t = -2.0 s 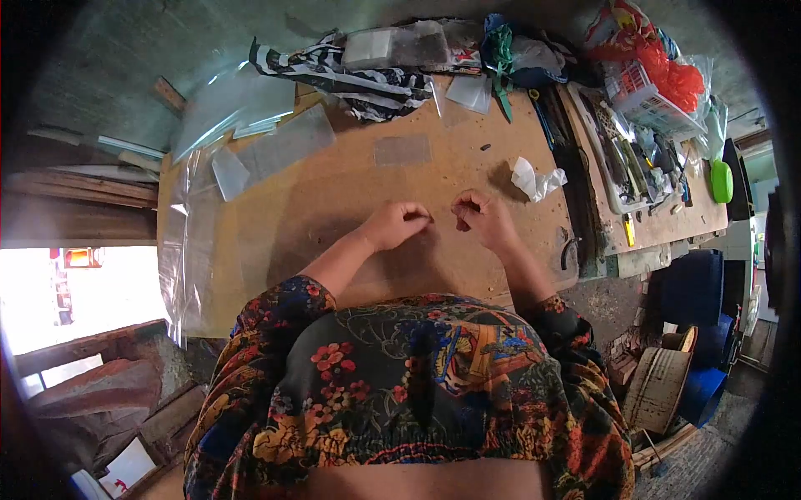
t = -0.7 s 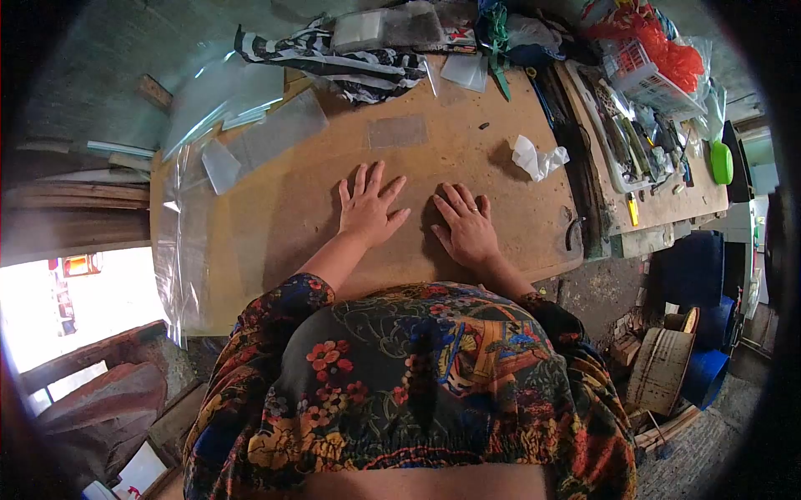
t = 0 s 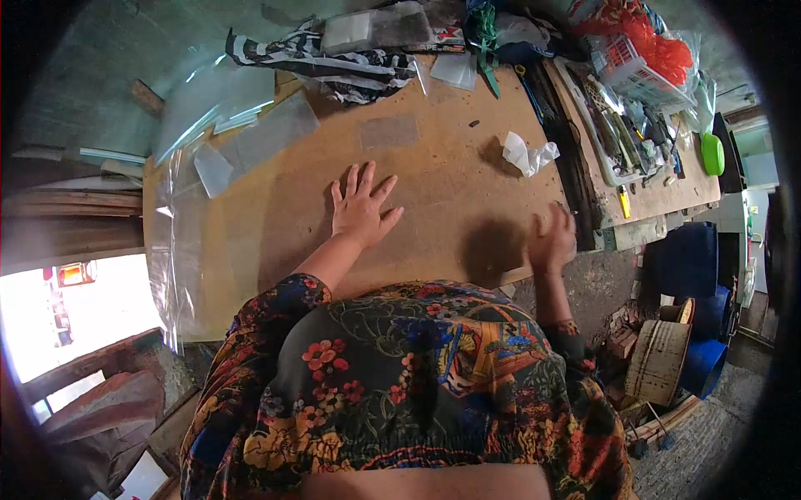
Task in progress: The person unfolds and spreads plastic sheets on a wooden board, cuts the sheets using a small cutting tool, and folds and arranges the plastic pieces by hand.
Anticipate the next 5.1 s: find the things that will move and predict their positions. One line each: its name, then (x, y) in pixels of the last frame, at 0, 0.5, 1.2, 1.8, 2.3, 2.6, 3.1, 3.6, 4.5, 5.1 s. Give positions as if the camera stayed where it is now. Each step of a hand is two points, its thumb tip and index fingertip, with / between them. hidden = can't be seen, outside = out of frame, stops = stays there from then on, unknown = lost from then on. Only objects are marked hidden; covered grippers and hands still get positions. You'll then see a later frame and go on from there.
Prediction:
dark curved cutting stick: (564, 223) (563, 222) (415, 199) (411, 198) (490, 177) (527, 213) (527, 214) (528, 214) (529, 219) (539, 142)
small folded clear plastic piece: (388, 131) (388, 131) (388, 131) (388, 131) (388, 131) (388, 131) (388, 131) (387, 122) (352, 116) (392, 155)
right hand: (535, 215)/(552, 204) (561, 233)/(568, 234) (435, 206)/(439, 202) (432, 207)/(435, 202) (496, 196)/(493, 198) (528, 229)/(531, 223) (513, 237)/(511, 227) (513, 235)/(512, 227) (514, 234)/(514, 224) (505, 184)/(516, 163)

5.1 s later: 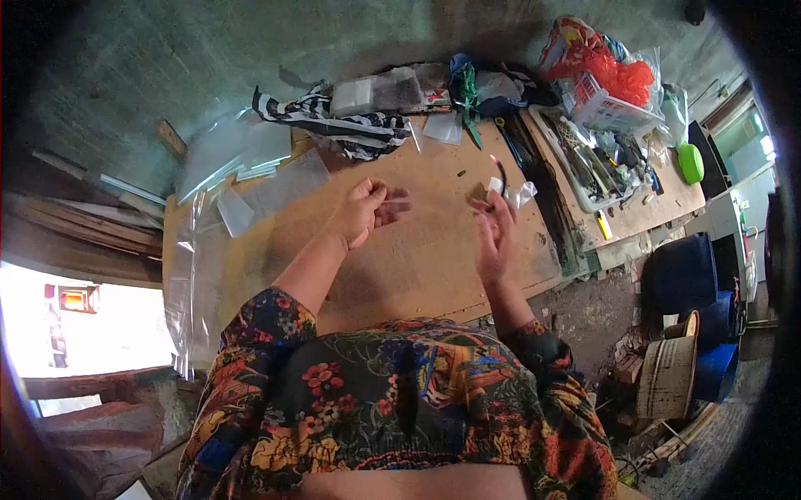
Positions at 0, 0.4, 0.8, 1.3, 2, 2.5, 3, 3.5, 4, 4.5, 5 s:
dark curved cutting stick: (502, 174) (444, 138) (408, 184) (365, 242) (343, 273) (345, 273) (346, 272) (346, 272) (264, 274) (228, 285) (227, 282)
small folded clear plastic piece: (393, 203) (405, 191) (416, 181) (428, 169) stops
left hand: (385, 185)/(388, 189) (326, 195)/(330, 197) (245, 265)/(248, 264) (247, 268)/(246, 263) (247, 294)/(248, 275) (252, 294)/(252, 272) unknown
right hand: (484, 214)/(491, 196) (434, 179)/(446, 157) (437, 147)/(445, 131) (389, 273)/(388, 252) (374, 291)/(370, 280) (375, 290)/(371, 280) (376, 290)/(371, 280) (375, 290)/(372, 279) (309, 284)/(303, 274) (271, 283)/(266, 276) (271, 280)/(266, 273)

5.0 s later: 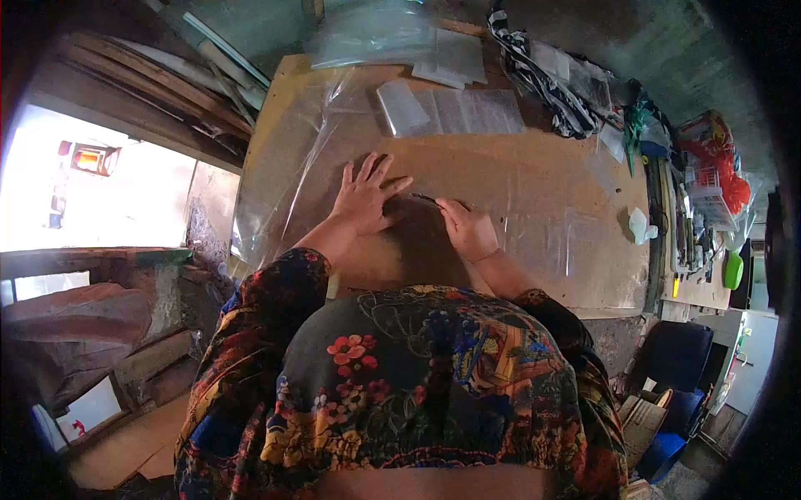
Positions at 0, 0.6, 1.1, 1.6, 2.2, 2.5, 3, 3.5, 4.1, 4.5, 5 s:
dark curved cutting stick: (427, 199) (424, 201) (518, 194) (660, 286) (638, 278) (648, 286) stops
large clear plastic sheet: (444, 219) (444, 219) (444, 219) (444, 219) (440, 212) (470, 213) (384, 203) (302, 172) (341, 180) (332, 174) (332, 174)
long stack of folded clear plastic: (471, 111) (471, 111) (471, 111) (471, 111) (471, 111) (471, 111) (471, 111) (471, 111) (471, 111) (507, 110) (516, 176)
clear plastic sheet: (402, 107) (402, 107) (402, 107) (402, 107) (402, 107) (402, 107) (402, 107) (412, 114) (423, 120) (483, 108) (466, 181)
left hand: (402, 215)/(407, 179) (397, 216)/(408, 179) (404, 212)/(411, 178) (434, 236)/(446, 200) (463, 238)/(467, 231) (525, 232)/(520, 225) (329, 205)/(330, 199) (244, 215)/(248, 203) (356, 244)/(344, 228) (363, 203)/(340, 171) (473, 196)/(491, 188)
right hand: (446, 211)/(442, 200) (445, 211)/(439, 202) (521, 217)/(525, 207) (648, 293)/(652, 290) (628, 285)/(633, 283) (601, 258)/(626, 230) (485, 157)/(481, 154) (368, 69)/(367, 67) (426, 133)/(441, 105) (498, 114)/(505, 101) (509, 225)/(511, 196)

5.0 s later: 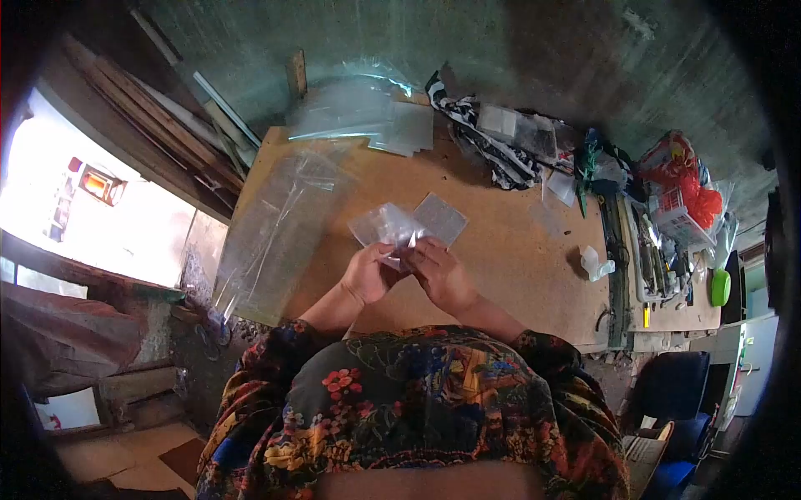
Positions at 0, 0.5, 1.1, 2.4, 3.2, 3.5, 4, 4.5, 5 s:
long stack of folded clear plastic: (425, 225) (439, 242) (399, 174) stops
clear plastic sheet: (386, 232) (416, 254) (639, 236) (476, 261) (472, 258) (463, 271) (449, 267) (455, 267) (468, 260)
left hand: (387, 243)/(407, 237) (412, 261)/(430, 257) (344, 154)/(331, 149) (477, 245)/(468, 252) (466, 259)/(469, 259) (423, 228)/(416, 229) (410, 232)/(414, 219) (436, 286)/(432, 252) (401, 287)/(413, 255)
right hand: (417, 266)/(412, 240) (451, 270)/(447, 257) (665, 259)/(669, 261) (492, 266)/(506, 252) (517, 237)/(516, 244) (525, 245)/(524, 252) (493, 289)/(503, 282) (480, 261)/(487, 236) (527, 241)/(534, 227)

